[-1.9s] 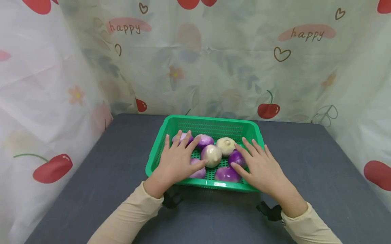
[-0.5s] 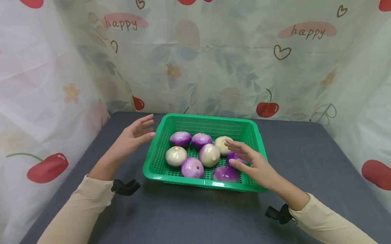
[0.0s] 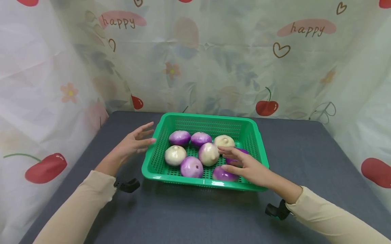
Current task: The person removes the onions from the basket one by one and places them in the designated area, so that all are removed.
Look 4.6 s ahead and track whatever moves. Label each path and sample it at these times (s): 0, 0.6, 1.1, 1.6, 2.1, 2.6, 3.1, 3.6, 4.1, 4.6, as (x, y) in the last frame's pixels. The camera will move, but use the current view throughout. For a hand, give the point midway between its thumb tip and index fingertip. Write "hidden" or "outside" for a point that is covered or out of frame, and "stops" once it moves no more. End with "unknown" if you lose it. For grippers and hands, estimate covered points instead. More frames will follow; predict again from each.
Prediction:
white and purple onion: (225, 174) (224, 173) (222, 172) (221, 172) (222, 172) (226, 158) (248, 142) (268, 136) (279, 129) (281, 127)
right hand: (219, 156) (217, 164) (216, 168) (216, 168) (216, 168) (222, 154) (247, 140) (265, 134) (275, 127) (277, 126)

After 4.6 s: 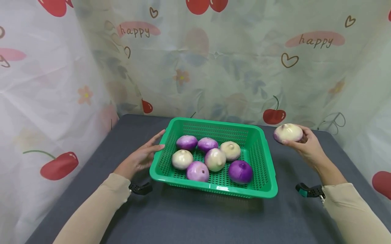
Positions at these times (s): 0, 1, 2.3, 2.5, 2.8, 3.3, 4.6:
white and purple onion: (288, 134) (282, 140) (279, 144) stops
right hand: (284, 133) (279, 138) (277, 142) (277, 141) (278, 141) (278, 141) (234, 149)

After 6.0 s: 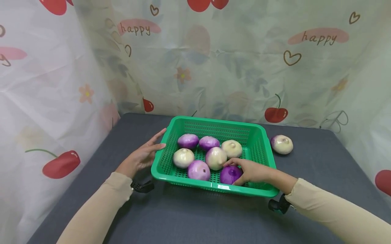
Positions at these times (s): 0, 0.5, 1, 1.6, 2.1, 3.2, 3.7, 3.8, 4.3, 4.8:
dark purple onion: (232, 176) (240, 158) (265, 138) (298, 127) (311, 130) (305, 146) (305, 146) (305, 146) (304, 144) (303, 143)
right hand: (226, 173) (235, 156) (261, 135) (293, 122) (306, 124) (302, 140) stops

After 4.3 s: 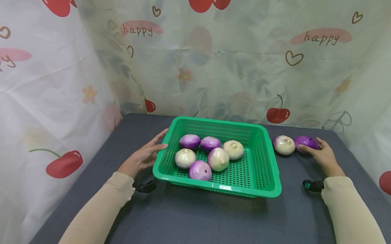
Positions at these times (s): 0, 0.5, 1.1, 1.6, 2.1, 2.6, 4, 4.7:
purple onion with pale base: (200, 171) (200, 171) (200, 171) (200, 171) (200, 171) (199, 171) (210, 159) (287, 117)
right hand: (306, 140) (306, 140) (304, 124) (262, 115) (204, 154) (196, 164) (205, 155) (284, 114)

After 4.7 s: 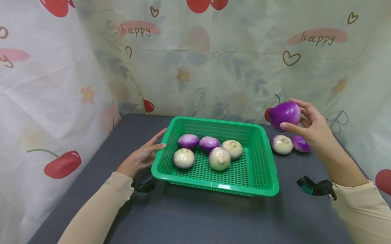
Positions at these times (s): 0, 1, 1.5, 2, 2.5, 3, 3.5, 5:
purple onion with pale base: (285, 117) (330, 131) (333, 146) (328, 148) stops
right hand: (282, 113) (329, 129) (332, 146) (328, 149) (327, 150) unknown

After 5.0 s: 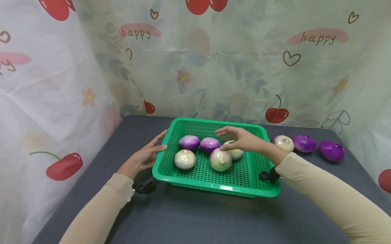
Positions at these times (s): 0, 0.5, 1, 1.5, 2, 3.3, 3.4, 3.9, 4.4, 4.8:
white onion with purple tinge: (221, 159) (218, 167) (217, 169) (218, 156) (243, 115) (292, 155) (291, 158) (289, 162) stops
right hand: (217, 140) (214, 162) (212, 167) (215, 155) (241, 116) (288, 152) (286, 154) (284, 158) stops

